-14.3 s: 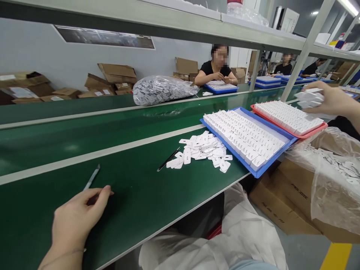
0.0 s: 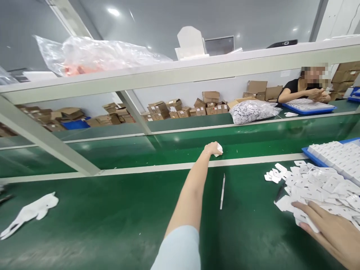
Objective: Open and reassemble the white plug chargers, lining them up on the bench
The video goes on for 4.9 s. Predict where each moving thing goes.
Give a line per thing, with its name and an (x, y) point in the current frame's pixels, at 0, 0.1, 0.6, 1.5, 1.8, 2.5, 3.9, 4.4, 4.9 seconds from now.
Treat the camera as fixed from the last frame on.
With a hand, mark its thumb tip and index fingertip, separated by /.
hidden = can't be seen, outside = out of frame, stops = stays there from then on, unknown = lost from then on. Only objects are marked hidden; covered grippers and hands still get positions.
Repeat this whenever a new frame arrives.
white plug charger: (217, 151) (225, 151) (242, 212) (241, 216) (241, 215) (241, 215) (240, 212) stops
white plug charger: (220, 148) (228, 153) (253, 213) (253, 210) stops
white slotted charger cover: hidden hidden (272, 197) (240, 214) (240, 213) (240, 214) (274, 101) (300, 14) hidden
left hand: (224, 152)/(220, 147) (230, 159)/(226, 150) (258, 230)/(249, 202) (244, 227)/(244, 202) (243, 224)/(245, 201) stops
right hand: (300, 224)/(289, 205) (290, 220)/(282, 204) (272, 203)/(265, 193) (240, 210)/(235, 211) (241, 208)/(237, 210) (241, 209)/(236, 210) (281, 103)/(272, 102) (299, 25)/(293, 24) unknown

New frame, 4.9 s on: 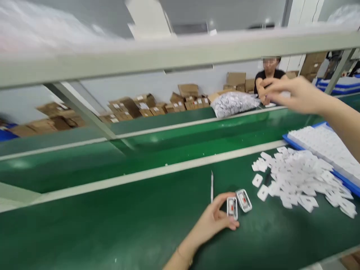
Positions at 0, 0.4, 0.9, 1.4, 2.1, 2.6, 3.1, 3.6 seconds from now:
white slotted charger cover: (257, 180) (259, 181) (239, 205) (232, 212) (234, 209) (234, 207) stops
left hand: (237, 221)/(236, 198) (239, 224)/(237, 198) (239, 227)/(237, 197) (238, 223)/(237, 197) (239, 220)/(237, 195) (240, 218)/(237, 197) (241, 214)/(234, 200) (243, 213)/(237, 197)

